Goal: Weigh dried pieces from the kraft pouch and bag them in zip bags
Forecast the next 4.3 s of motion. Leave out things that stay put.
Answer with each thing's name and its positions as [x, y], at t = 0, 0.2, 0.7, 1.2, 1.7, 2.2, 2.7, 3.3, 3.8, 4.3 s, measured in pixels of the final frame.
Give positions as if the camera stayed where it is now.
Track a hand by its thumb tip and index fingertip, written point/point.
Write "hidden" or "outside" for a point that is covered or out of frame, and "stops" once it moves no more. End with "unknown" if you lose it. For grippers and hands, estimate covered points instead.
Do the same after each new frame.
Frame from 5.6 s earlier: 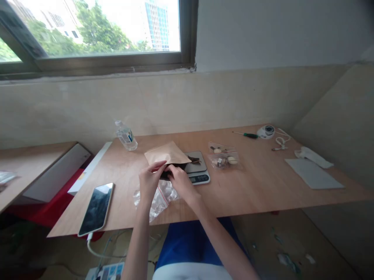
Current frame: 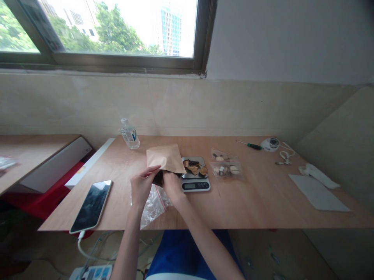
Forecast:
kraft paper pouch with red label: [165, 159] [165, 159] [166, 160] [164, 158] [163, 140] stops
clear zip bag with red seal: [151, 208] [151, 208] [151, 208] [151, 208] [151, 208] [151, 208] [151, 208] [148, 205] [164, 176] [185, 175]
small dark dried piece: hidden hidden hidden [177, 182] [189, 172] [190, 172] [190, 172] [190, 172] [190, 172] hidden
left hand: [158, 170]/[159, 166] [158, 171]/[160, 167] [161, 172]/[162, 169] [154, 159]/[155, 155] [150, 139]/[144, 132] [154, 169]/[155, 165] [162, 186]/[163, 184] [161, 192]/[156, 192] [173, 185]/[172, 187] [167, 180]/[166, 182]
right hand: [165, 177]/[161, 175] [165, 179]/[161, 178] [163, 175]/[160, 172] [184, 188]/[181, 186] [192, 177]/[191, 176] [213, 176]/[209, 173] [223, 180]/[218, 179] [218, 180]/[213, 180] [190, 185]/[185, 180] [201, 180]/[199, 183]

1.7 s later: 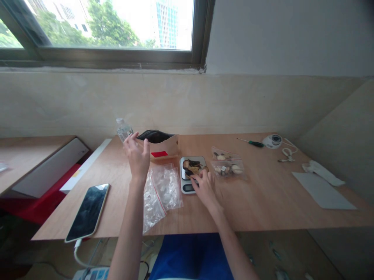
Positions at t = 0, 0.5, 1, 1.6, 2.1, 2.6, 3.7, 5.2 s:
clear zip bag with red seal: [151, 210] [151, 210] [151, 210] [147, 212] [163, 182] [186, 180] [183, 174] [179, 173]
left hand: [147, 140]/[140, 132] [153, 172]/[153, 167] [161, 189]/[162, 187] [161, 195]/[155, 194] [173, 188]/[172, 190] [167, 184]/[165, 186] [174, 167]/[173, 170] [170, 165]/[170, 170]
right hand: [193, 178]/[191, 177] [215, 178]/[210, 173] [225, 181]/[220, 179] [220, 182]/[215, 181] [191, 189]/[186, 183] [203, 182]/[201, 185] [200, 164]/[198, 161] [194, 174]/[192, 168]

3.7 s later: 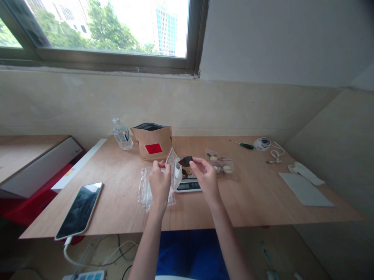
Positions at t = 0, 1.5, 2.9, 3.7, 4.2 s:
clear zip bag with red seal: [174, 170] [170, 169] stops
brown dried slice: hidden [189, 173] [173, 170] hidden hidden
left hand: [167, 165]/[166, 169] [164, 164]/[163, 169] [162, 165]/[162, 169] [158, 166]/[157, 171] [159, 166]/[159, 169]
right hand: [191, 162]/[189, 160] [187, 174]/[186, 168] [171, 171]/[168, 166] [180, 166]/[183, 158] [185, 165]/[182, 162]

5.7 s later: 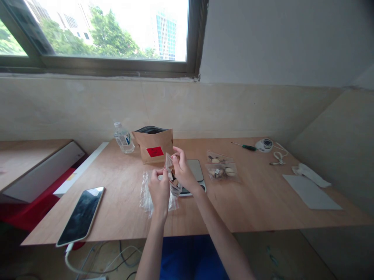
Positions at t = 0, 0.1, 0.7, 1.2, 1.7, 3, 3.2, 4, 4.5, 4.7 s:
clear zip bag with red seal: [173, 176] [173, 176] [172, 171] [187, 175] [195, 190] [194, 193] stops
left hand: [166, 170]/[166, 173] [166, 170]/[166, 173] [162, 170]/[162, 174] [169, 172]/[169, 169] [178, 179]/[181, 180] [175, 184]/[176, 184] stops
right hand: [175, 156]/[173, 149] [175, 158]/[173, 149] [179, 181]/[185, 165] [201, 171]/[199, 172] [214, 180]/[211, 180] [217, 183]/[214, 183] [217, 184]/[214, 183] [211, 185]/[207, 185] [213, 185]/[210, 184] [214, 185]/[211, 185]

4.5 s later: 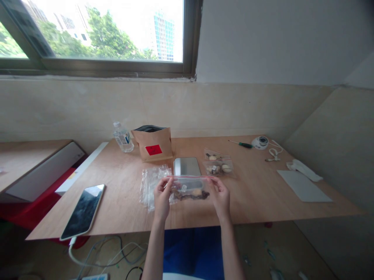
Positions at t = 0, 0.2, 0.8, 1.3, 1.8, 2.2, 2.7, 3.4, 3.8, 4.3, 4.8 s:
left hand: [173, 180]/[174, 180] [173, 180]/[174, 181] [176, 182]/[177, 182] [176, 181]/[177, 181] [177, 182]/[176, 183] [181, 182]/[181, 184] [178, 184]/[178, 185] [184, 186]/[183, 185] [183, 186]/[184, 186] [185, 187]/[186, 187] [186, 187]/[187, 189]
right hand: [209, 179]/[206, 179] [210, 180]/[207, 179] [212, 177]/[209, 179] [205, 179]/[201, 180] [204, 180]/[201, 182] [206, 179]/[201, 180] [198, 182]/[196, 182] [196, 185]/[194, 184] [194, 184]/[193, 184] stops

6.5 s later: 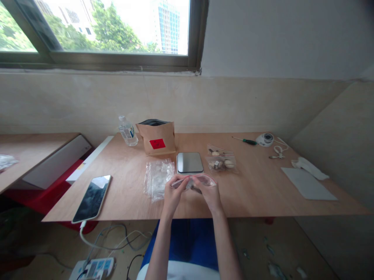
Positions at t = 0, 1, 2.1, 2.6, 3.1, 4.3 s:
kraft paper pouch with red label: [157, 137] [157, 137] [157, 137] [157, 137] [160, 136] [164, 150]
clear zip bag with red seal: [192, 184] [190, 183] [211, 177] [220, 168] [221, 159] [217, 159]
left hand: [189, 179]/[188, 182] [186, 177]/[185, 180] [158, 170]/[169, 175] [156, 160]/[162, 159] [156, 121]/[154, 118] [159, 150]/[160, 150]
right hand: [193, 178]/[193, 178] [197, 175]/[189, 175] [233, 163]/[221, 174] [228, 164]/[235, 157] [217, 160]/[218, 154] [156, 162]/[154, 159]

